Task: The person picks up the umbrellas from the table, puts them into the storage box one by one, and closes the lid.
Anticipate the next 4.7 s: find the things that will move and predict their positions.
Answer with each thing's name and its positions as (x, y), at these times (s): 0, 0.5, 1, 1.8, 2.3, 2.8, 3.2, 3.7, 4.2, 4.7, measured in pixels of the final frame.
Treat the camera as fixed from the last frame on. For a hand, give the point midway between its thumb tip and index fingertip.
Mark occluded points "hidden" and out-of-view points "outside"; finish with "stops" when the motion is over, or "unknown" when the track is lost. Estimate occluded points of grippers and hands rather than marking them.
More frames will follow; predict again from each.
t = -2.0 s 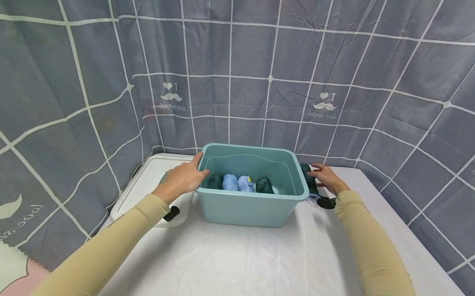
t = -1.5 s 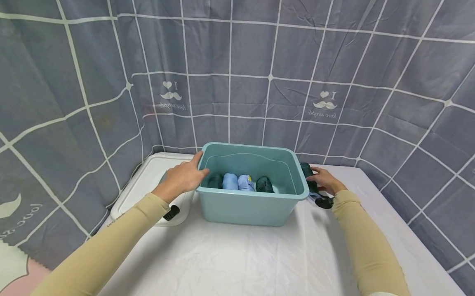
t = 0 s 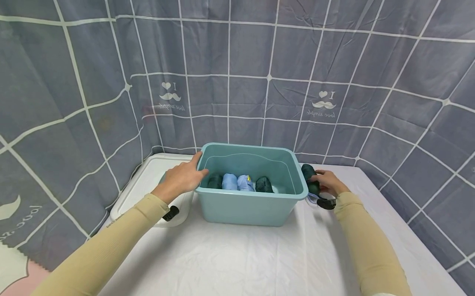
dark green folded umbrella: (310, 177) (314, 173) (315, 165) (312, 155) (307, 154) (295, 159) (287, 163) (281, 166) (277, 171) (275, 177)
right hand: (311, 175) (316, 169) (317, 161) (314, 150) (308, 149) (299, 151) (288, 155) (278, 158) (274, 166) (269, 167)

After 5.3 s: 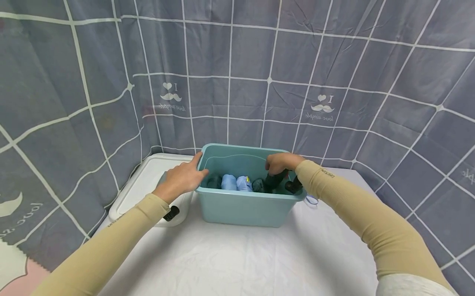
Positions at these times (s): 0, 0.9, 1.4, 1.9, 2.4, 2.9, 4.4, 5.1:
right hand: (266, 171) (264, 177) (265, 174) (268, 195) (267, 196) (267, 168) (298, 154) (296, 161)

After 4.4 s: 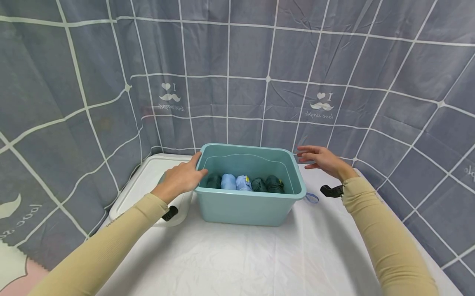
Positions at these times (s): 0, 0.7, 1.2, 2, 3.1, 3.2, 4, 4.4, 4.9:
light blue folded umbrella: hidden hidden hidden hidden hidden hidden hidden (306, 184) (304, 167)
right hand: (297, 153) (295, 160) (296, 162) (292, 169) (289, 171) (289, 170) (290, 172) (293, 171) (301, 163)

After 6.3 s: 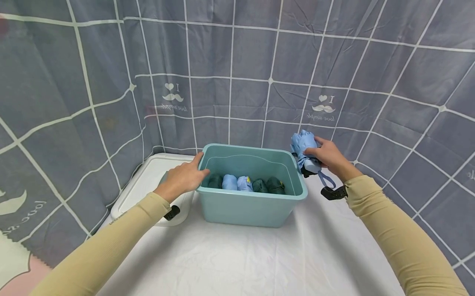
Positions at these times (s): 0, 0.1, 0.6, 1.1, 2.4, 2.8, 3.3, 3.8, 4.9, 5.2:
light blue folded umbrella: (307, 151) (304, 151) (291, 152) (279, 155) (260, 169) (258, 170) (256, 173) (252, 177) (248, 181) (248, 180)
right hand: (307, 143) (306, 142) (292, 142) (277, 146) (256, 161) (255, 161) (251, 166) (248, 172) stops

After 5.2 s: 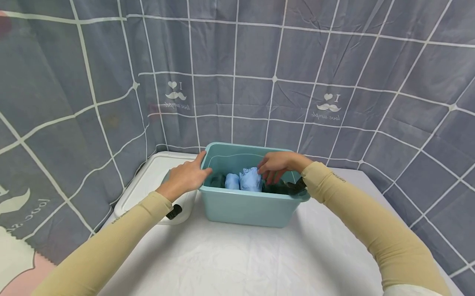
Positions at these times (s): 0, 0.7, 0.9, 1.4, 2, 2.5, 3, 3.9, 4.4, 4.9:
left hand: (204, 158) (204, 158) (204, 158) (204, 158) (205, 158) (205, 158) (205, 157) (187, 155) (176, 173) (169, 178)
right hand: (255, 171) (268, 167) (273, 167) (285, 166) (293, 168) stops

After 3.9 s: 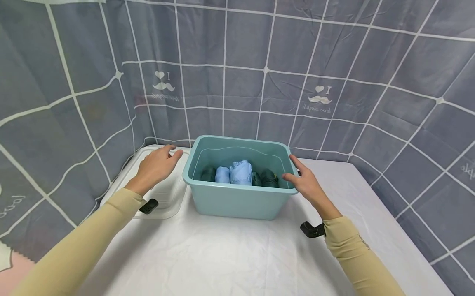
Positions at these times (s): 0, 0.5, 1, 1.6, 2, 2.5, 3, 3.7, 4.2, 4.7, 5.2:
white box lid with gray handle: (150, 180) (150, 180) (150, 180) (150, 180) (153, 181) (152, 180) (152, 180) (153, 180) (151, 178) (153, 162) (157, 145)
left hand: (175, 149) (164, 167) (157, 173) (157, 171) (157, 170) (155, 170) (150, 171) (151, 177) (148, 172) (148, 156) (152, 139)

